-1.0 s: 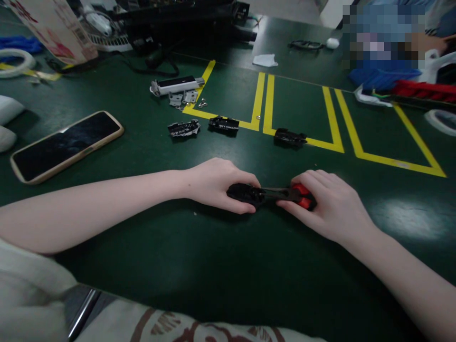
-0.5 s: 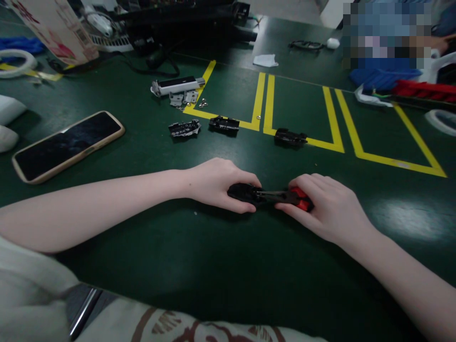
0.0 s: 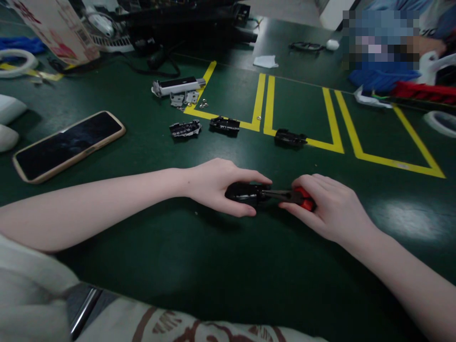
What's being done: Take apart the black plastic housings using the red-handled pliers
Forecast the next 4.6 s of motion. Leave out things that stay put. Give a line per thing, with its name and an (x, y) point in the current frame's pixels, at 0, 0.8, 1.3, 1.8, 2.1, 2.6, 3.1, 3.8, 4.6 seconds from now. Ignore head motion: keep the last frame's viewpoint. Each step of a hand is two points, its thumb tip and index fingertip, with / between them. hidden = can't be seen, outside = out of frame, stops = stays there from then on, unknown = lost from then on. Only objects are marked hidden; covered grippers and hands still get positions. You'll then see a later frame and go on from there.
black plastic housing: (245, 194) (246, 210) (239, 219) (243, 214) (246, 207) (247, 205) (246, 203) (247, 203) (256, 199)
red-handled pliers: (295, 197) (293, 202) (289, 205) (291, 203) (291, 199) (294, 199) (291, 198) (291, 196) (298, 197)
left hand: (253, 214)/(270, 184) (241, 240)/(268, 195) (235, 250)/(257, 201) (243, 244)/(260, 198) (255, 236)/(259, 188) (255, 233)/(259, 186) (254, 230)/(259, 184) (253, 231)/(260, 184) (270, 233)/(284, 185)
right hand: (281, 202)/(293, 196) (279, 210)/(289, 199) (274, 213)/(288, 201) (276, 211)/(289, 200) (276, 203)/(292, 200) (277, 202)/(295, 201) (277, 201)/(293, 199) (276, 200)/(292, 197) (280, 202)/(295, 200)

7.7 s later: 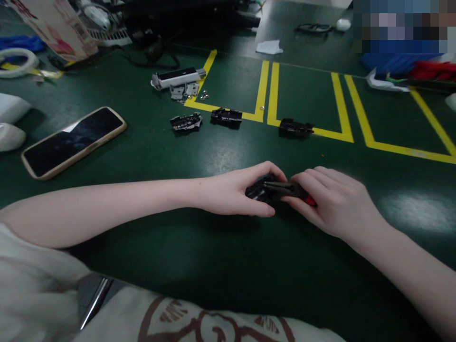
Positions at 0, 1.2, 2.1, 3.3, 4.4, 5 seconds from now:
black plastic housing: (261, 189) (267, 203) (267, 199) (258, 204) (260, 178) (252, 172)
red-handled pliers: (299, 193) (302, 199) (317, 188) (312, 193) (305, 195) (303, 196)
left hand: (278, 215)/(288, 185) (270, 216)/(296, 187) (267, 192)/(287, 182) (254, 194)/(281, 185) (263, 165)/(272, 154) (238, 155)/(263, 138)
right hand: (284, 195)/(292, 192) (288, 204)/(295, 201) (296, 193)/(301, 186) (291, 198)/(297, 188) (286, 202)/(292, 190) (284, 203)/(294, 189)

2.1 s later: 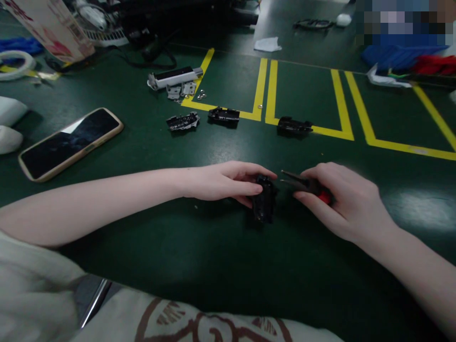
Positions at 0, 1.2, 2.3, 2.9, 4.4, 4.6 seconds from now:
black plastic housing: (264, 199) (255, 205) (257, 178) (248, 172) (259, 170) (258, 172)
red-handled pliers: (315, 187) (310, 192) (303, 195) (301, 195) (299, 205) (299, 205)
left hand: (264, 192)/(284, 181) (251, 195)/(278, 185) (259, 165)/(270, 153) (235, 155)/(260, 138) (249, 161)/(282, 135) (251, 164)/(281, 138)
right hand: (294, 193)/(299, 186) (289, 198)/(295, 187) (284, 202)/(290, 190) (281, 203)/(292, 189) (287, 210)/(289, 197) (286, 211)/(288, 197)

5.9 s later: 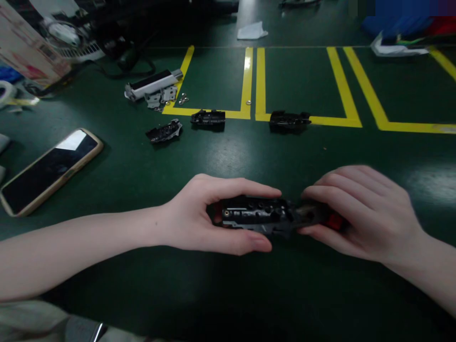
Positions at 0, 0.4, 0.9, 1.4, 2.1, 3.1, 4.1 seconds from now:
black plastic housing: (253, 215) (262, 225) (245, 260) (245, 260) (245, 260) hidden (253, 265)
red-handled pliers: (318, 215) (317, 216) (305, 206) (305, 195) (304, 195) (303, 193) (313, 189)
left hand: (267, 253)/(283, 198) (272, 271)/(297, 204) (261, 213)/(275, 204) (331, 307)/(317, 318) outside (331, 297)/(303, 289) (247, 269)/(246, 242)
right hand: (298, 224)/(296, 201) (301, 223)/(296, 201) (287, 214)/(291, 197) (287, 203)/(299, 191) (286, 202)/(289, 181) (287, 201)/(292, 181) unknown

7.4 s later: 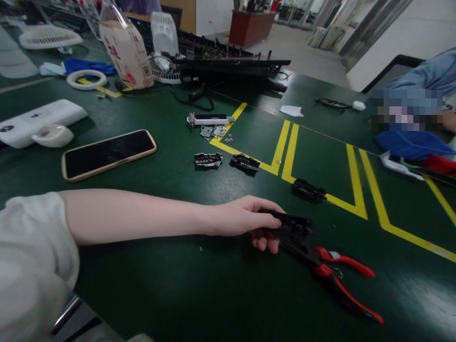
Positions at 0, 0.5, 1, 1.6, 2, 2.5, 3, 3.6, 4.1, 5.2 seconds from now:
black plastic housing: (286, 225) (288, 230) (284, 223) (275, 225) (275, 233) (276, 237) (275, 243) (276, 241) (277, 242) (272, 242)
red-handled pliers: (318, 259) (318, 259) (318, 259) (341, 258) (340, 268) (346, 272) (342, 274) (346, 275) (342, 278) (332, 277)
left hand: (282, 223)/(295, 227) (286, 231)/(295, 232) (283, 226)/(291, 227) (276, 225)/(293, 210) (278, 234)/(294, 217) (278, 237)/(295, 218) (281, 242)/(295, 222) (281, 241)/(299, 226) (285, 245)/(305, 230) (286, 245)/(296, 234)

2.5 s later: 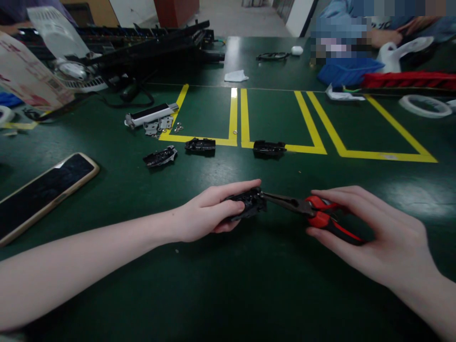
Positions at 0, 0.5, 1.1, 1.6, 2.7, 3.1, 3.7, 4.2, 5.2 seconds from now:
black plastic housing: (245, 204) (246, 210) (245, 208) (246, 209) (242, 211) (241, 212) (245, 219) (243, 213) (243, 213)
red-handled pliers: (311, 208) (312, 212) (315, 212) (313, 216) (308, 219) (305, 218) (313, 227) (312, 222) (304, 219)
left hand: (244, 203)/(259, 178) (247, 207)/(260, 182) (247, 207)/(264, 185) (251, 209)/(268, 186) (250, 209)/(264, 193) (247, 206)/(263, 191) (249, 215)/(272, 204) (248, 210)/(267, 200) (257, 220)/(265, 195)
right hand: (308, 227)/(310, 196) (306, 231)/(308, 204) (310, 230)/(312, 203) (308, 234)/(310, 208) (308, 230)/(303, 209) (303, 230)/(299, 212) (306, 238)/(299, 221) (308, 233)/(304, 212) (303, 231)/(298, 209)

